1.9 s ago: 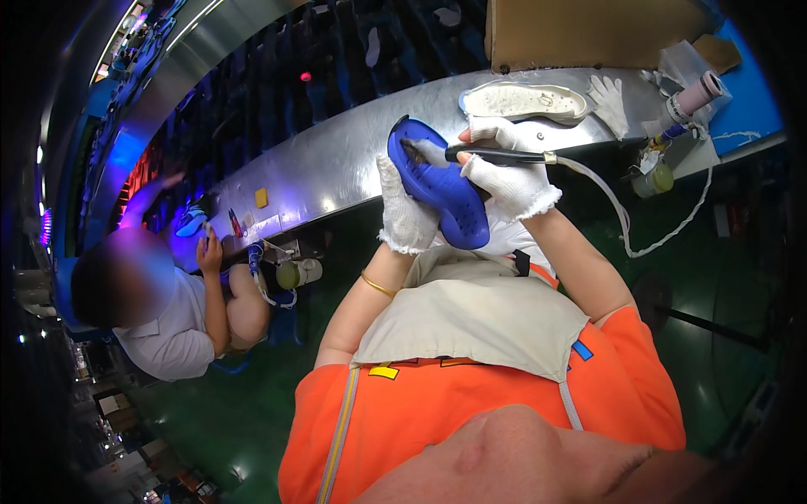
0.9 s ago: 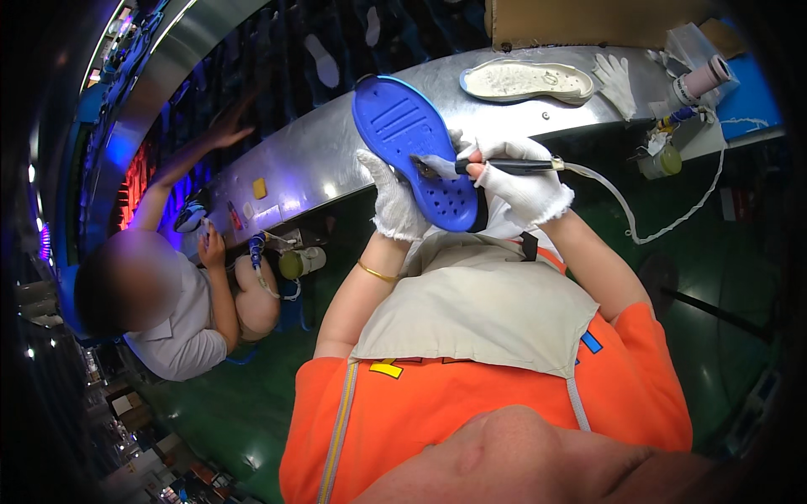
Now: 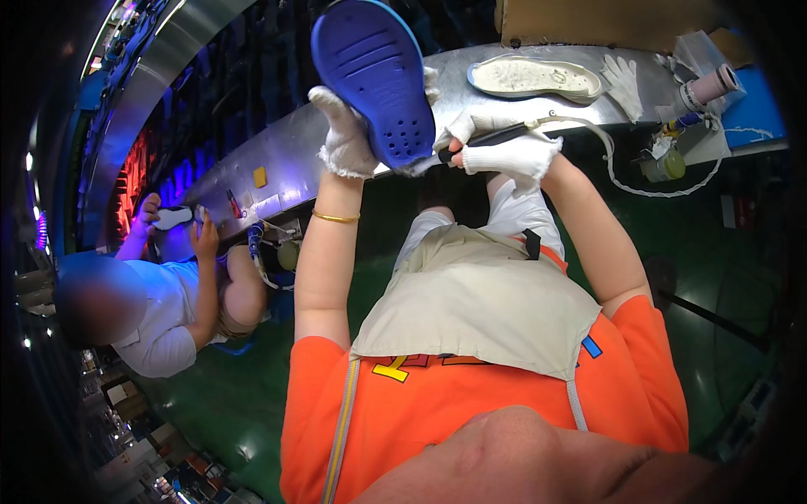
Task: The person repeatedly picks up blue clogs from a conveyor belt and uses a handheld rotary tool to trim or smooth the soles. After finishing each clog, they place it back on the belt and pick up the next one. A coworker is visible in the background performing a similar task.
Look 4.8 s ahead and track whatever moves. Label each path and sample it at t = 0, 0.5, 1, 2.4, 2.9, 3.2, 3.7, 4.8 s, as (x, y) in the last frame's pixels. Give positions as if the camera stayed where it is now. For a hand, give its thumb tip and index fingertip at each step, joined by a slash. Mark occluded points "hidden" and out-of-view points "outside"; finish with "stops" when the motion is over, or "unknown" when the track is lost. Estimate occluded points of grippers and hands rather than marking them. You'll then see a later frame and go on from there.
black-handled brush tool with hose: (477, 142) (477, 137) (476, 120) (481, 141) (492, 125) (487, 141) (483, 150) (485, 136)
blue clog sole: (378, 86) (406, 97) (399, 102) (413, 122) (406, 90) (398, 81) (404, 71) (443, 75)
left hand: (303, 103)/(404, 60) (379, 51)/(426, 81) (380, 47)/(420, 74) (356, 110)/(412, 90) (351, 112)/(405, 83) (342, 106)/(399, 76) (345, 81)/(408, 60) (394, 46)/(440, 57)
right hand: (461, 158)/(458, 149) (457, 157)/(452, 148) (461, 143)/(459, 127) (458, 159)/(454, 141) (468, 138)/(465, 122) (466, 157)/(464, 144) (467, 155)/(464, 147) (474, 151)/(467, 141)

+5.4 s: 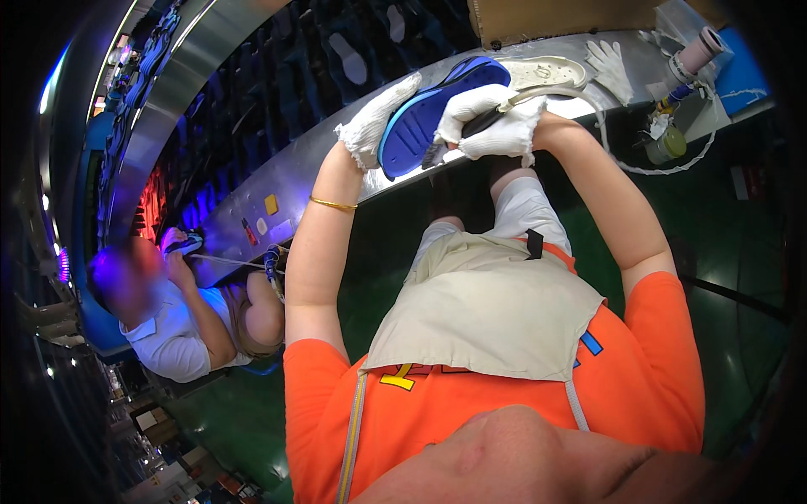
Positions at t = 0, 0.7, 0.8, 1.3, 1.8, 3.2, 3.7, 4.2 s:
black-handled brush tool with hose: (469, 130) (462, 128) (451, 158) (461, 130) (459, 110) (467, 115) (468, 138) (469, 133)
blue clog sole: (431, 113) (394, 106) (396, 109) (398, 112) (407, 111) (395, 121) (397, 120) (405, 124)
left hand: (411, 77)/(436, 94) (360, 119)/(395, 97) (362, 123)/(394, 101) (362, 129)/(407, 104) (373, 127)/(416, 100) (355, 123)/(400, 103) (356, 122)/(402, 103) (366, 120)/(405, 107)
right hand: (470, 147)/(459, 142) (440, 146)/(436, 143) (435, 167)/(431, 161) (445, 139)/(444, 132) (440, 108)/(437, 101) (460, 124)/(455, 109) (454, 150)/(450, 139) (458, 143)/(453, 131)

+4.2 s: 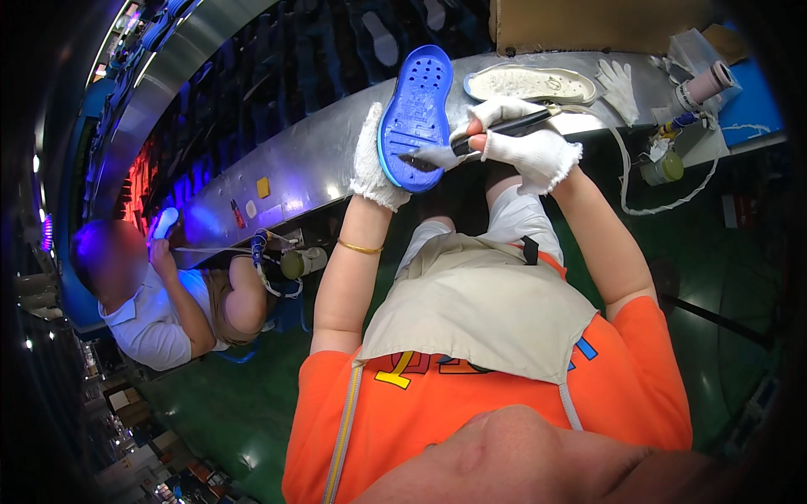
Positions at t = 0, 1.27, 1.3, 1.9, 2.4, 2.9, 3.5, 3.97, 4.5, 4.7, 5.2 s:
black-handled brush tool with hose: (484, 136) (538, 103) (534, 103) (517, 94) (517, 99) (521, 141) (466, 127) (461, 181) (495, 184) (479, 194) (472, 154)
blue clog sole: (416, 118) outside outside outside outside hidden hidden hidden hidden hidden hidden
blue clog sole: hidden hidden hidden (172, 7) (186, 5) (251, 54) (434, 169) (428, 172) (436, 189) (419, 165) (370, 116)
left hand: (375, 110)/(416, 101) outside outside (174, 22)/(150, 40) (166, 5)/(163, 12) (254, 45)/(272, 27) (368, 152)/(419, 121) (365, 149)/(419, 130) (382, 163)/(443, 156) (363, 154)/(420, 138) (304, 144)/(391, 85)
right hand: (472, 145)/(468, 133) (550, 102)/(537, 90) (543, 101)/(533, 91) (513, 97)/(512, 89) (504, 106)/(504, 95) (510, 150)/(512, 136) (448, 139)/(447, 118) (449, 184)/(443, 169) (477, 197)/(478, 185) (465, 202)/(464, 190) (444, 166)/(445, 157)

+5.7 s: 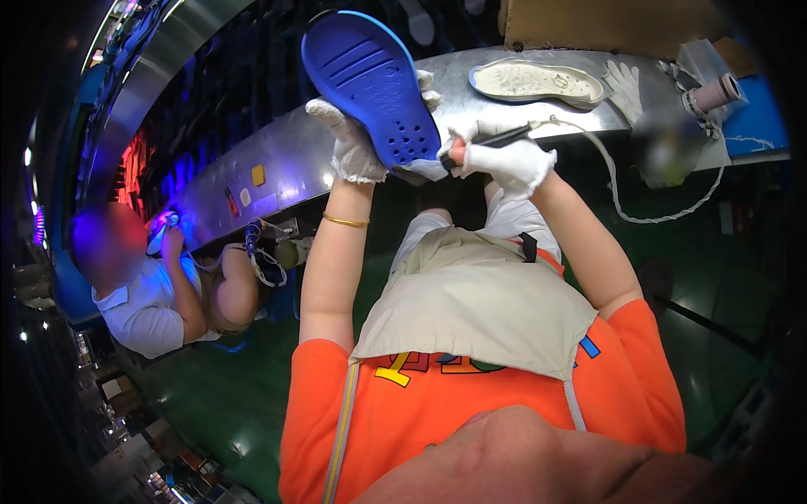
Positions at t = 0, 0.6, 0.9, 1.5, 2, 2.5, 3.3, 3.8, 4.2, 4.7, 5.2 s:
black-handled brush tool with hose: (472, 150) (466, 135) (471, 123) (483, 120) (483, 142) (474, 154) (480, 146) (478, 151) (486, 148) (481, 136) (494, 122)
blue clog sole: (372, 93) (414, 92) (406, 100) (384, 136) (431, 148) (408, 125) (399, 88) (403, 79) (406, 70) (445, 109) (442, 119)
left hand: (297, 116)/(402, 66) (389, 51)/(430, 78) (395, 47)/(428, 83) (341, 102)/(390, 96) (373, 118)/(424, 101) (345, 108)/(411, 89) (341, 112)/(402, 81) (346, 89)/(402, 68) (350, 69)/(418, 59) (415, 68)/(444, 89) (434, 75)/(452, 102)
right hand: (457, 153)/(453, 147) (455, 156)/(451, 145) (459, 144)/(456, 135) (467, 135)/(465, 116) (462, 148)/(463, 129) (455, 167)/(454, 153) (457, 158)/(457, 145) (462, 159)/(457, 147) (468, 161)/(468, 146) (476, 160)/(463, 149) (493, 144)/(482, 132)

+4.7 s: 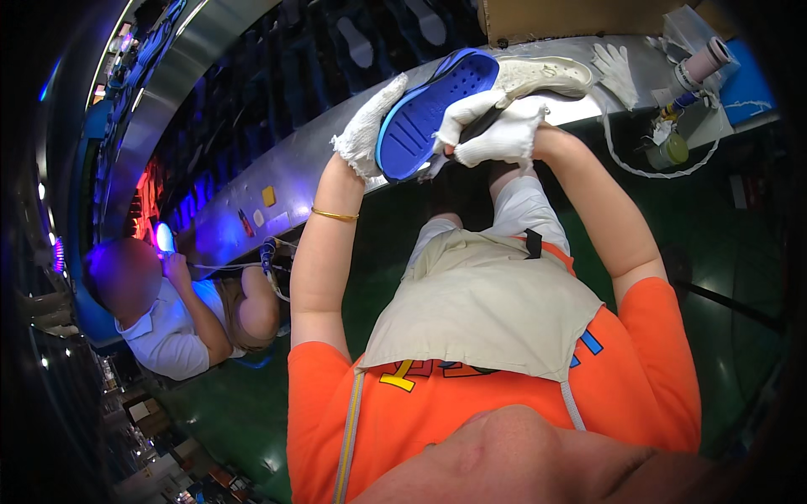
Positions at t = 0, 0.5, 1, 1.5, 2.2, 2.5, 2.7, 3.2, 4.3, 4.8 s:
black-handled brush tool with hose: (467, 134) (476, 118) (456, 155) (459, 144) (453, 84) (463, 88) (486, 110) (526, 83) (507, 106) (472, 105)
blue clog sole: (432, 113) (431, 123) (396, 97) (403, 111) (416, 105) (402, 102) (374, 83) outside hidden hidden
blue clog sole: hidden hidden hidden hidden hidden hidden hidden (164, 32) outside (401, 156)
left hand: (396, 78)/(428, 94) (415, 81)/(438, 106) (355, 102)/(404, 86) (358, 131)/(401, 103) (364, 115)/(420, 88) (353, 103)/(410, 83) (316, 85)/(382, 66) outside (186, 8)/(174, 7) (323, 129)/(390, 95)
right hand: (464, 157)/(451, 148) (478, 139)/(467, 129) (438, 165)/(435, 158) (438, 153)/(434, 142) (444, 97)/(440, 83) (458, 110)/(454, 97) (481, 114)/(477, 109) (513, 96)/(520, 85) (493, 117)/(493, 102) (456, 115)/(454, 90)

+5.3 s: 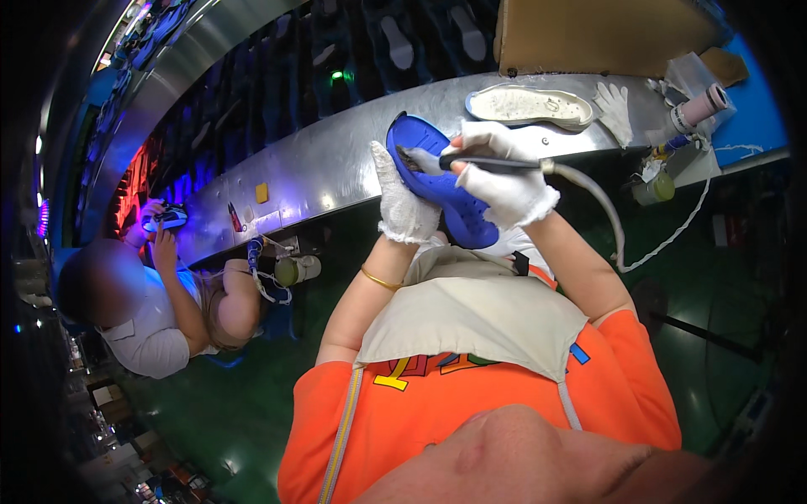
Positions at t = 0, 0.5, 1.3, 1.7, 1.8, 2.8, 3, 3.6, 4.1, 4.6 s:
black-handled brush tool with hose: (477, 163) (472, 205) (472, 179) (470, 159) (462, 167) (467, 136) (471, 143) (493, 135) (483, 148) (472, 178)
blue clog sole: (439, 181) (429, 195) (382, 140) (364, 115) (377, 111) (396, 122) (383, 114) (426, 171) (433, 152) (406, 135)
left hand: (369, 146)/(429, 132) (373, 140)/(436, 142) (317, 152)/(402, 104) (289, 138)/(392, 79) (300, 124)/(404, 80) (387, 71)/(416, 100) (353, 66)/(401, 91) (390, 149)/(427, 135) (379, 132)/(427, 114) (352, 123)/(403, 102)
right hand: (460, 169)/(457, 147) (461, 213)/(463, 203) (451, 187)/(450, 179) (453, 168)/(451, 154) (451, 182)/(447, 169) (456, 159)/(450, 147) (462, 158)/(458, 147) (471, 144)/(473, 129) (461, 158)/(462, 141) (454, 184)/(450, 173)

